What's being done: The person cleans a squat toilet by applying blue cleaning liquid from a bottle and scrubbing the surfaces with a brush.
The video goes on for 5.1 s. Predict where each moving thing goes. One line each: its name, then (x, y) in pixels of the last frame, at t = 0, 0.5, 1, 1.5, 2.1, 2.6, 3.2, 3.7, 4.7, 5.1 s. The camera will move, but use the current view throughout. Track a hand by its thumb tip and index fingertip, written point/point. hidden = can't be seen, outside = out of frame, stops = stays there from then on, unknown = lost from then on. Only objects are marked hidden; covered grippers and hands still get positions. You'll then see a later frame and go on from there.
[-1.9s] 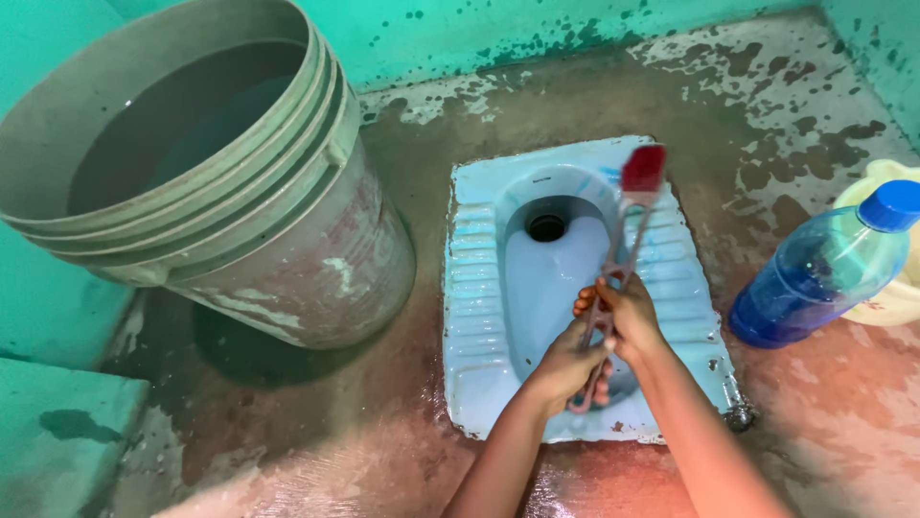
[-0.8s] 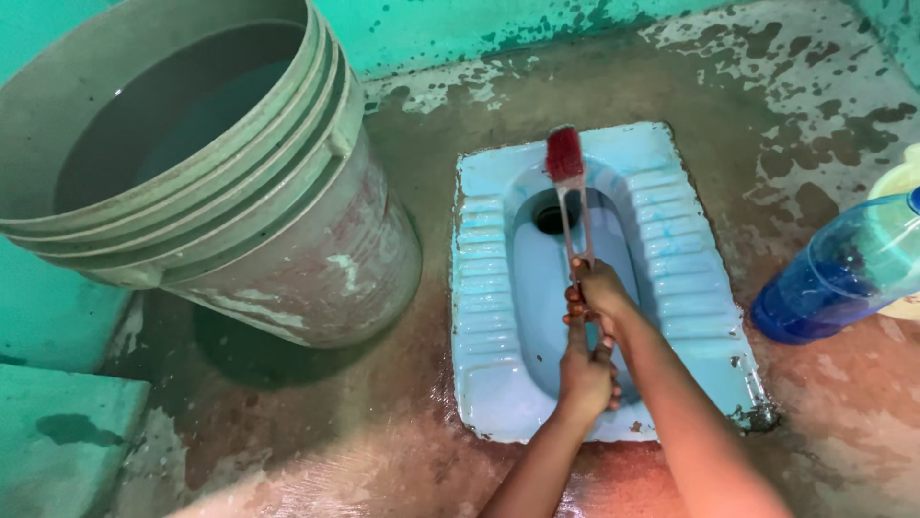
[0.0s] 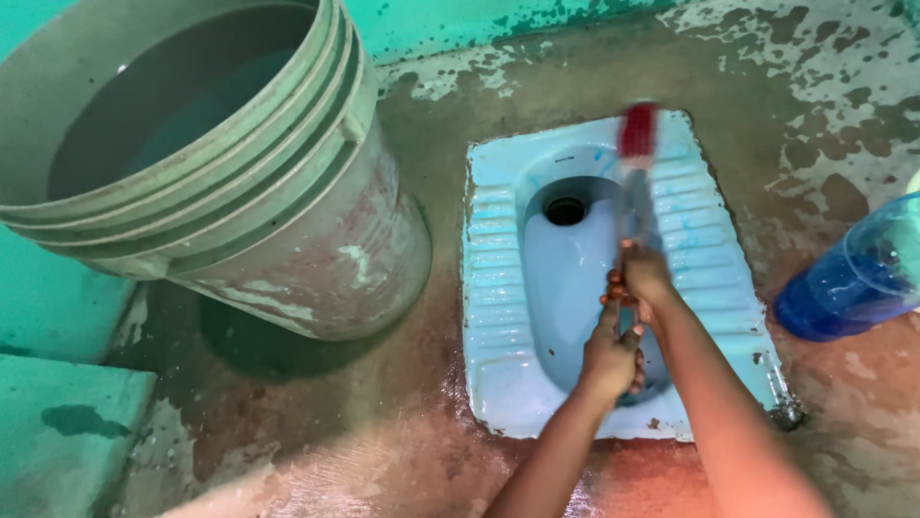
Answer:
toilet brush with red bristles: (630, 235) (622, 251) (624, 252) (581, 256) (572, 262) (639, 249) (622, 263) (642, 258) (630, 272) (587, 258)
left hand: (641, 331)/(614, 294) (638, 360)/(613, 316) (602, 369)/(593, 317) (578, 360)/(561, 326) (614, 361)/(593, 347) (538, 299)/(523, 285) (617, 318)/(604, 286) (586, 304)/(591, 297) (579, 299)/(586, 298) (584, 301)/(601, 304)
right hand: (625, 247)/(614, 251) (619, 260)/(611, 282) (602, 267)/(615, 253) (567, 270)/(572, 266) (565, 275)/(574, 263) (636, 277)/(639, 222) (618, 286)/(626, 245) (630, 284)/(636, 235) (618, 292)/(616, 262) (577, 275)/(576, 251)

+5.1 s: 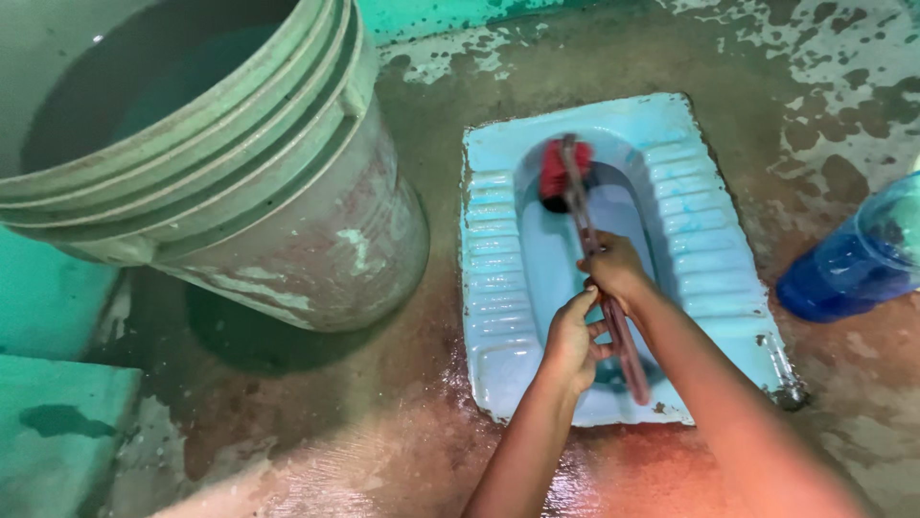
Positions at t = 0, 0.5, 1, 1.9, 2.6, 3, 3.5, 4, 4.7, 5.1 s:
toilet brush with red bristles: (591, 248) (625, 255) (623, 254) (586, 261) (578, 255) (576, 265) (562, 230) (517, 233) (548, 233) (592, 221)
left hand: (590, 290)/(608, 294) (614, 299)/(626, 293) (634, 326)/(625, 291) (619, 318)/(618, 296) (603, 304)/(623, 306) (592, 308)/(615, 307) (579, 294)/(596, 290) (565, 302)/(558, 297) (583, 319)/(583, 318) (599, 299)/(605, 306)
right hand: (581, 264)/(580, 241) (609, 270)/(613, 245) (604, 271)/(605, 243) (587, 275)/(582, 244) (579, 269)/(568, 242) (571, 280)/(568, 268) (560, 247)/(559, 233) (534, 261)/(529, 233) (548, 260)/(552, 240) (580, 270)/(604, 229)

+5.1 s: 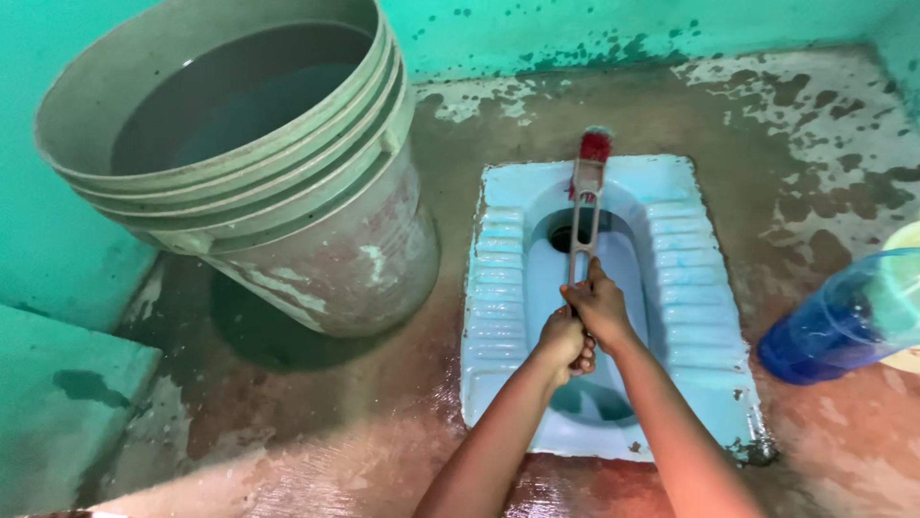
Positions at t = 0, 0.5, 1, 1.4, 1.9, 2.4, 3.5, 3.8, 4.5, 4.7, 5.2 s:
toilet brush with red bristles: (582, 248) (647, 265) (627, 259) (600, 255) (608, 251) (607, 244) (558, 266) (569, 257) (634, 253) (578, 259) (598, 255)
left hand: (582, 319)/(586, 326) (638, 362)/(634, 351) (605, 358)/(586, 313) (601, 349)/(582, 312) (601, 335)/(593, 325) (598, 334)/(579, 326) (595, 322)/(569, 295) (626, 340)/(606, 288) (616, 376)/(601, 296) (613, 371)/(591, 291) (609, 364)/(584, 289)
right hand: (567, 290)/(593, 256) (630, 287)/(632, 284) (602, 289)/(603, 285) (586, 282)/(584, 279) (586, 273)/(585, 271) (586, 272)/(583, 265) (572, 295)/(564, 300) (579, 287)/(571, 285) (620, 271)/(611, 279) (586, 282)/(578, 289) (599, 287)/(589, 286)

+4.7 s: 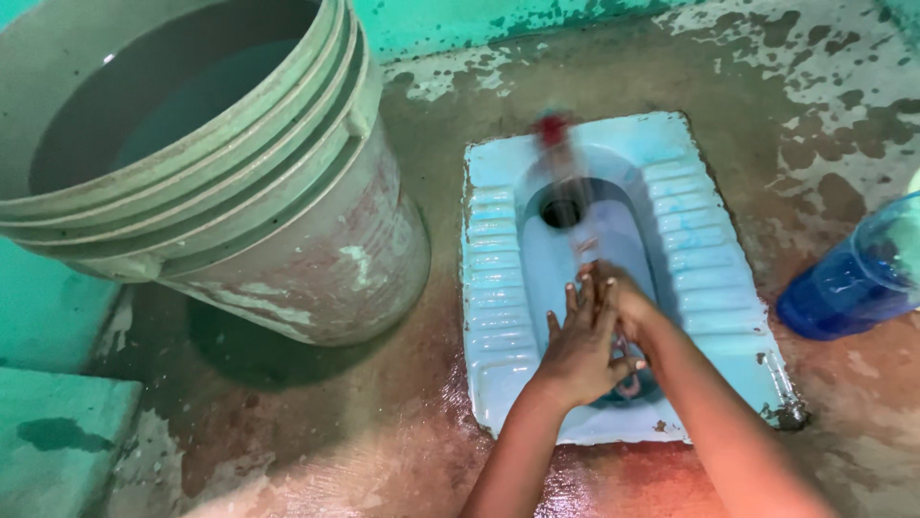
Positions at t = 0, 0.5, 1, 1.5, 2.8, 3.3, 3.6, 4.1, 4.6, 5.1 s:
toilet brush with red bristles: (585, 245) (607, 239) (626, 239) (607, 269) (666, 274) (667, 281) (646, 268) (691, 242) (646, 282) (655, 249)
left hand: (640, 367)/(607, 281) (635, 360)/(598, 279) (625, 351)/(582, 295) (618, 339)/(598, 317) (698, 364)/(692, 350) (695, 369)/(701, 376) (674, 337)/(682, 347) (703, 342)/(674, 303) (686, 380)/(675, 358) (684, 361)/(668, 338)
right hand: (596, 269)/(588, 278) (611, 273)/(600, 273) (620, 272)/(615, 276) (609, 289)/(599, 305) (672, 277)/(658, 291) (671, 280)/(657, 290) (640, 256)/(635, 276) (690, 250)/(671, 259) (648, 278)/(635, 287) (654, 267)/(642, 279)

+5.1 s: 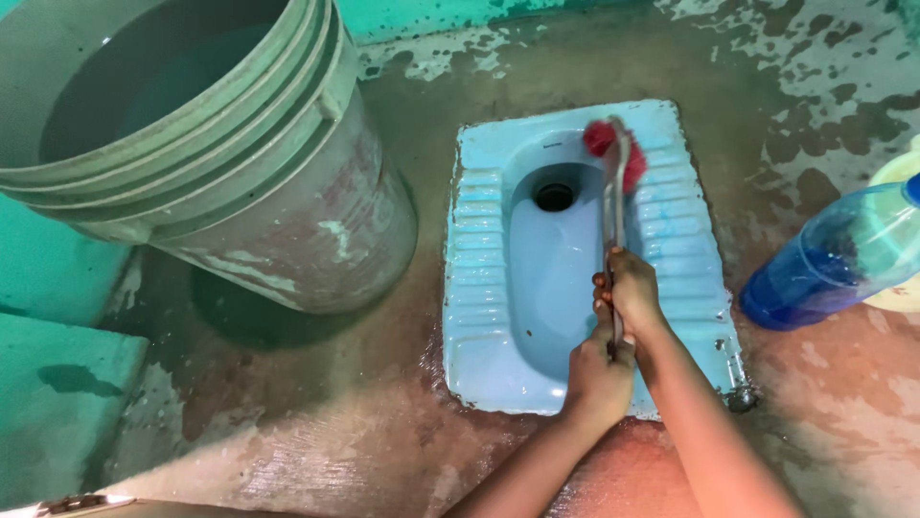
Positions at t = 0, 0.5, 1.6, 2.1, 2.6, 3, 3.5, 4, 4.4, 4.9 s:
toilet brush with red bristles: (614, 237) (636, 234) (625, 228) (630, 245) (642, 248) (664, 246) (654, 250) (637, 254) (615, 283) (617, 260)
left hand: (627, 342)/(617, 321) (644, 347)/(645, 341) (646, 320)/(646, 325) (654, 359)/(617, 305) (617, 329)/(625, 335) (645, 337)/(650, 338) (628, 340)/(639, 344) (624, 347)/(638, 356) (624, 366)/(636, 371) (627, 340)/(644, 344)
right hand: (615, 254)/(604, 266) (635, 249)/(625, 251) (634, 235)/(622, 240) (645, 260)/(631, 253) (635, 251)/(624, 246) (650, 266)/(644, 251) (641, 270)/(637, 258) (633, 279)/(624, 264) (607, 292)/(611, 294) (608, 258)/(609, 260)

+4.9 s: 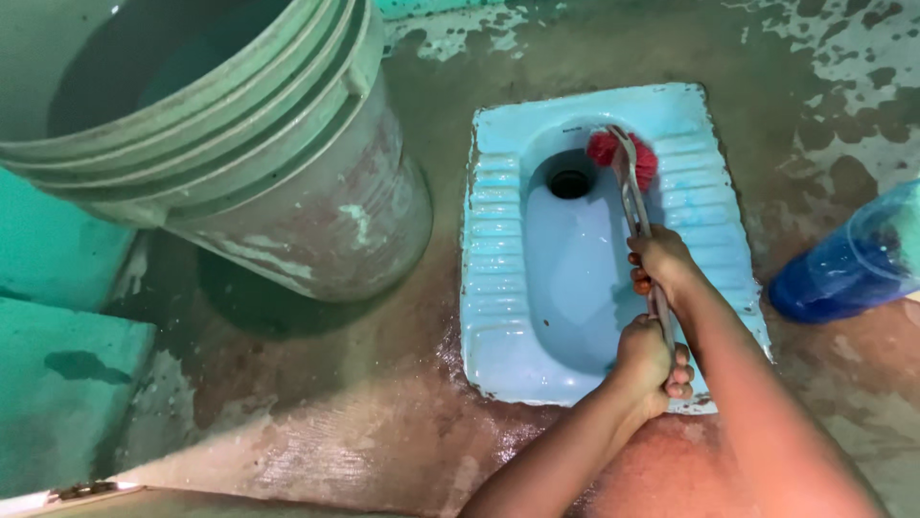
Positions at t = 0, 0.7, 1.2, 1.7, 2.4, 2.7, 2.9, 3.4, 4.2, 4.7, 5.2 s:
toilet brush with red bristles: (643, 245) (642, 243) (633, 231) (696, 254) (680, 252) (671, 242) (619, 245) (555, 270) (568, 243) (553, 241) (609, 251)
left hand: (652, 328)/(670, 332) (659, 320)/(668, 332) (643, 312)/(646, 324) (698, 351)/(704, 357) (698, 354)/(696, 365) (675, 336)/(663, 344) (660, 354)/(641, 346) (532, 273)/(519, 255) (564, 271)/(555, 250) (566, 273)/(560, 248) (572, 281)/(564, 258)
right hand: (632, 243)/(632, 244) (636, 227)/(628, 239) (636, 219)/(624, 230) (678, 254)/(680, 254) (662, 259)/(671, 258) (647, 263)/(658, 250) (610, 274)/(612, 258) (566, 305)/(586, 286) (584, 288)/(598, 270) (584, 281)/(597, 267) (638, 283)/(640, 266)

